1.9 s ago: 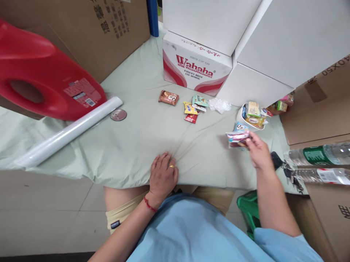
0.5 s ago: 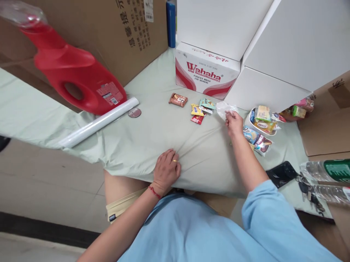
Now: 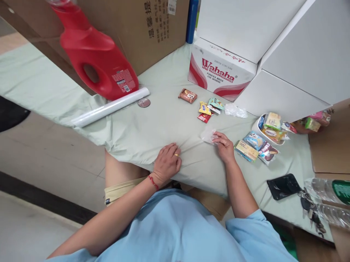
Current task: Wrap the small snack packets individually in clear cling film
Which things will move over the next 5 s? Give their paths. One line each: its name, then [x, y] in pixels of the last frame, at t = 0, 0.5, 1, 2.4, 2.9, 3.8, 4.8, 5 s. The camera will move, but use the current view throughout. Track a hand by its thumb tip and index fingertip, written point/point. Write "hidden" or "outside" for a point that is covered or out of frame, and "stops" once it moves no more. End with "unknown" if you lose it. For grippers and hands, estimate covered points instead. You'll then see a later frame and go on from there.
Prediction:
clear cling film sheet: [208, 135] [208, 136] [198, 137] [203, 136] [204, 137] [202, 136] [201, 127] [200, 127]
left hand: [178, 157]/[182, 151] [178, 157]/[181, 154] [194, 134]/[194, 135] [202, 153]/[205, 146] [202, 150]/[202, 146] [200, 145]/[199, 146] [169, 126]/[166, 128] [172, 129]/[168, 130]
right hand: [215, 143]/[211, 142] [214, 144]/[208, 143] [208, 148]/[203, 149] [212, 139]/[211, 140] [214, 137]/[215, 139] [205, 148]/[206, 136] [225, 137]/[226, 135] [220, 134]/[220, 131]

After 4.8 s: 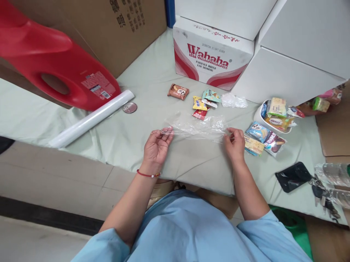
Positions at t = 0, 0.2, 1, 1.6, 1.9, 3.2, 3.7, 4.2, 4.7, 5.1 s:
clear cling film sheet: [198, 127] [196, 129] [181, 151] [195, 146] [196, 155] [193, 150] [191, 152] stops
yellow snack packet: [199, 103] [199, 103] [199, 103] [199, 103] [199, 103] [199, 103] [199, 103] [207, 106] [188, 141] [199, 137]
left hand: [162, 132]/[158, 134] [165, 135]/[161, 136] [148, 134]/[140, 135] [182, 143]/[178, 147] [168, 135]/[166, 141] [176, 149]/[177, 135] [175, 147]/[175, 134] [176, 147]/[171, 130] [173, 145]/[170, 130] [173, 145]/[171, 130]
right hand: [226, 135]/[226, 131] [220, 133]/[220, 129] [205, 149]/[210, 152] [220, 147]/[223, 149] [228, 145]/[230, 148] [208, 153]/[207, 141] [208, 119]/[208, 114] [218, 101]/[217, 107] [193, 145]/[193, 133] [205, 142]/[204, 132]

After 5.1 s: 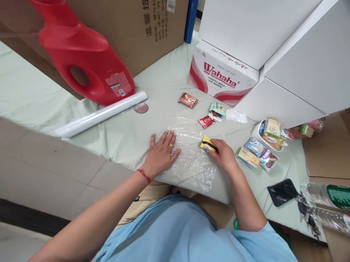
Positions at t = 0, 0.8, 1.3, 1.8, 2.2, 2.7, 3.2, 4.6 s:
clear cling film sheet: [194, 156] [194, 156] [194, 156] [194, 156] [194, 156] [194, 156] [194, 156] [190, 143]
yellow snack packet: [209, 145] [182, 146] [182, 146] [182, 146] [175, 146] [178, 145] [188, 144] [191, 152]
red snack packet: [206, 122] [205, 122] [220, 127] [186, 149] [188, 146] [189, 145] [197, 143] [194, 148]
left hand: [179, 149]/[178, 134] [178, 149]/[178, 134] [178, 149]/[178, 134] [178, 148]/[178, 135] [178, 149]/[178, 134] [177, 149]/[179, 135] [178, 149]/[179, 135] [169, 132]/[169, 132]
right hand: [209, 150]/[209, 140] [211, 125]/[203, 116] [223, 126]/[220, 124] [188, 155]/[188, 146] [187, 152]/[193, 146] [187, 152]/[191, 145] [195, 150]/[198, 144] [210, 148]/[210, 151]

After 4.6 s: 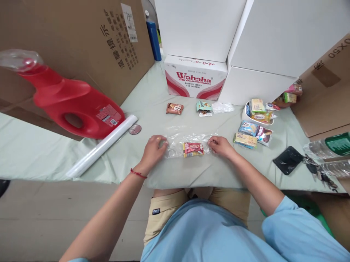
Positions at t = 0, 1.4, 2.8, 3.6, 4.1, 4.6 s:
clear cling film sheet: [189, 145] [193, 143] [198, 144] [185, 144] [189, 141] [201, 135]
yellow snack packet: [192, 153] [187, 147] hidden [183, 145] [188, 143] [200, 137]
left hand: [165, 141]/[166, 141] [195, 160]/[200, 149] [195, 148]/[198, 147] [193, 159]/[195, 147] [173, 162]/[177, 161] [173, 162]/[178, 161]
right hand: [208, 143]/[209, 145] [195, 129]/[196, 128] [199, 158]/[189, 160] [194, 143]/[190, 144] [191, 147]/[190, 140] unknown

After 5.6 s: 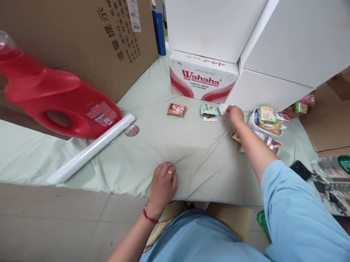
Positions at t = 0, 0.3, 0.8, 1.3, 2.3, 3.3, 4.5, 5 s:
clear cling film sheet: [223, 109] [224, 116] [196, 145] [193, 143] [199, 157] [198, 144] [201, 149] [198, 150]
crumpled cling film piece: [225, 109] [229, 114] [209, 146] [233, 117] [234, 113] stops
left hand: [172, 172]/[178, 170] [171, 171]/[177, 169] [200, 146]/[199, 149] [197, 147]/[195, 141] [203, 165]/[205, 162] [200, 147]/[198, 148] [191, 145]/[186, 147] [186, 143]/[185, 144]
right hand: [227, 113]/[225, 113] [226, 119]/[230, 119] [213, 148]/[214, 148] [244, 120]/[244, 121] [214, 144]/[216, 140] [215, 142]/[212, 143] [210, 146]/[211, 147] [209, 146]/[210, 147]

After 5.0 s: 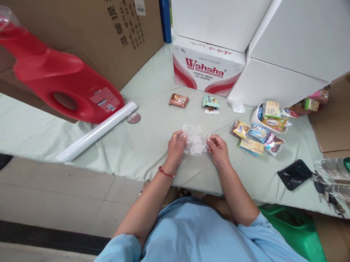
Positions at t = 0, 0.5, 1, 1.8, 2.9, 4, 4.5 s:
clear cling film sheet: [195, 140] [196, 147] [200, 147] [212, 150] [201, 151] [196, 143] [199, 143]
left hand: [184, 133]/[184, 135] [188, 136]/[188, 142] [178, 132]/[184, 137] [184, 134]/[184, 137] unknown
right hand: [207, 138]/[208, 140] [203, 141]/[207, 133] [218, 135]/[219, 136] [243, 151]/[245, 150] [222, 155]/[222, 156] [204, 162]/[201, 152] [211, 156]/[210, 146]

